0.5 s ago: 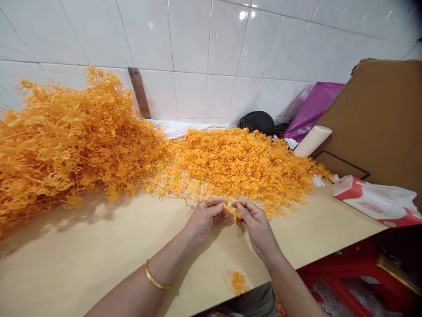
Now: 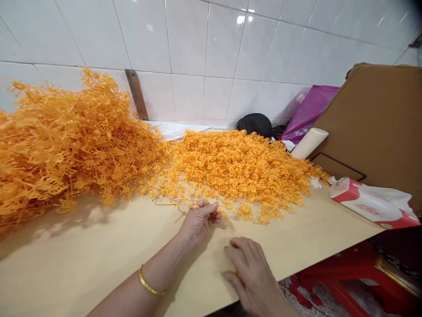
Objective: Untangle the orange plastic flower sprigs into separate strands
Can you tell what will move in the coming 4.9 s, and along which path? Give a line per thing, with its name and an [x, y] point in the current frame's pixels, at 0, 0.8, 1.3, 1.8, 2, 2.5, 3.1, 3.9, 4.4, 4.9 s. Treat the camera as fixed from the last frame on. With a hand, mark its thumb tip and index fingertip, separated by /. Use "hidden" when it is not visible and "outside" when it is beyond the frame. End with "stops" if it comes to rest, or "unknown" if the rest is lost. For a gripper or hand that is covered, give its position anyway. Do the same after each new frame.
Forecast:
orange plastic flower sprig: [193, 199] [194, 205] [196, 211] [196, 209] [196, 209] [188, 208] [173, 240] [168, 241] [182, 242] [175, 238]
left hand: [219, 205]/[210, 210] [229, 213]/[227, 219] [235, 222]/[231, 231] [228, 211]/[224, 216] [229, 215]/[225, 220] [222, 211]/[219, 217] [198, 253]/[197, 263] [155, 287]/[150, 296] [185, 240]/[175, 246] [169, 231]/[166, 242]
right hand: [232, 268]/[227, 253] [229, 209]/[228, 205] [229, 206]/[229, 214] [245, 204]/[240, 203] [229, 215]/[230, 226] [272, 214]/[268, 205] [220, 213]/[219, 202] [205, 233]/[200, 227] [210, 239]/[199, 226] [208, 232]/[199, 224]

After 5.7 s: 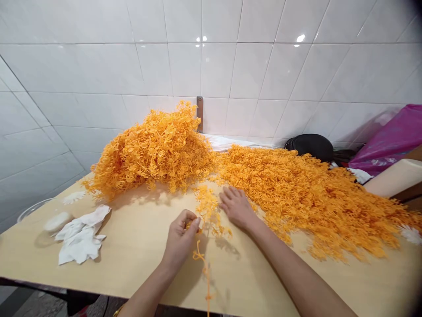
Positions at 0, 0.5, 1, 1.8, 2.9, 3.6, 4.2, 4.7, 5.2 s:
orange plastic flower sprig: [206, 229] [226, 245] [243, 244] [242, 240] [233, 230] [233, 233] [235, 226] [228, 224] [227, 207]
left hand: [201, 218]/[198, 226] [225, 234]/[222, 236] [250, 231]/[242, 241] [246, 238]/[240, 248] [238, 216]/[232, 226] [242, 219]/[233, 229] [240, 217]/[233, 228] [235, 212]/[232, 224] [243, 229]/[241, 234]
right hand: [221, 204]/[218, 199] [247, 243]/[245, 239] [258, 244]/[253, 246] [258, 220]/[260, 230] [292, 217]/[288, 212] [294, 208]/[296, 224] [253, 223]/[255, 236] [243, 215]/[237, 206] [254, 188]/[252, 184]

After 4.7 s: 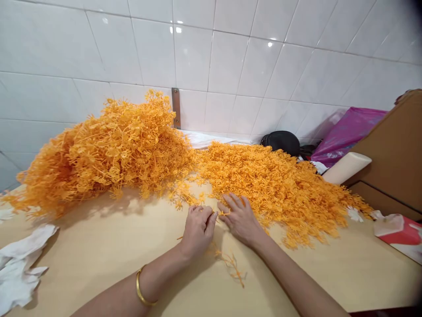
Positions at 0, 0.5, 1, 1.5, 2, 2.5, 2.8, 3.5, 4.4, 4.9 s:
orange plastic flower sprig: [208, 227] [207, 208] [209, 213] [212, 225] [215, 240] [215, 219] [211, 233] [202, 238] [204, 237] [203, 231]
left hand: [215, 214]/[211, 227] [224, 229]/[221, 235] [223, 231]/[223, 238] unknown
right hand: [223, 215]/[218, 206] [233, 185]/[232, 180] [246, 207]/[246, 190] [273, 197]/[285, 187] unknown

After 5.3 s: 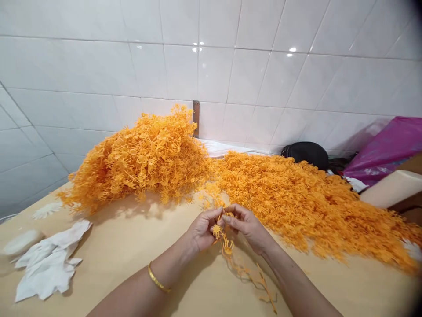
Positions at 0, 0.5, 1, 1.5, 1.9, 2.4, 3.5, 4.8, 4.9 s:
orange plastic flower sprig: [223, 233] [220, 227] [216, 229] [220, 227] [224, 224] [224, 225] [216, 227] [218, 231] [219, 230]
left hand: [223, 211]/[222, 216] [222, 210]/[218, 213] [217, 208]/[213, 215] [220, 209]/[213, 215] [231, 225]/[222, 220] [224, 219]/[219, 217] [213, 206]/[215, 211] [223, 214]/[225, 225] [221, 213]/[225, 226]
right hand: [225, 218]/[224, 216] [225, 203]/[229, 213] [237, 203]/[235, 200] [220, 220]/[223, 224] [226, 214]/[229, 214] [226, 212]/[231, 216] [247, 197]/[253, 207] [254, 203]/[252, 202] [252, 203]/[249, 203]

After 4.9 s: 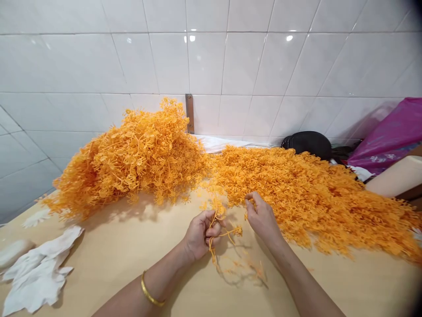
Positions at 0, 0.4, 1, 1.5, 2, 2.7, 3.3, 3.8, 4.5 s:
orange plastic flower sprig: [214, 231] [216, 230] [217, 230] [221, 232] [226, 232] [215, 225] [222, 223] [203, 216] [210, 228]
left hand: [217, 213]/[222, 226] [218, 211]/[218, 224] [216, 207]/[221, 221] [223, 216]/[222, 226] [232, 217]/[227, 229] [217, 210]/[218, 220] [224, 219]/[228, 227] [208, 203]/[213, 209] [216, 210]/[213, 216]
right hand: [250, 200]/[247, 200] [224, 214]/[226, 220] [228, 208]/[226, 212] [230, 216]/[227, 215] unknown

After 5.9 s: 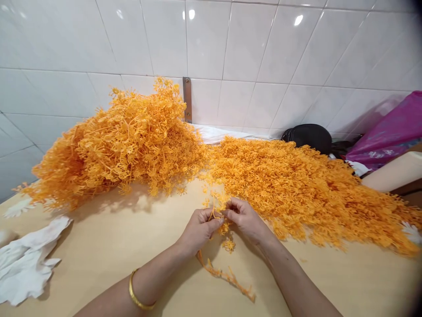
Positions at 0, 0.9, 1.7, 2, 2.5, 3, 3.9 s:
left hand: [226, 219]/[224, 226] [224, 215]/[218, 220] [224, 209]/[216, 217] [224, 206]/[216, 218] [212, 199]/[206, 213] [214, 200]/[209, 214] [231, 218]/[224, 231]
right hand: [222, 211]/[225, 216] [250, 185]/[249, 194] [229, 195]/[233, 209] [245, 186]/[246, 199] [218, 206]/[216, 201] [215, 209]/[213, 210] [232, 197]/[235, 207]

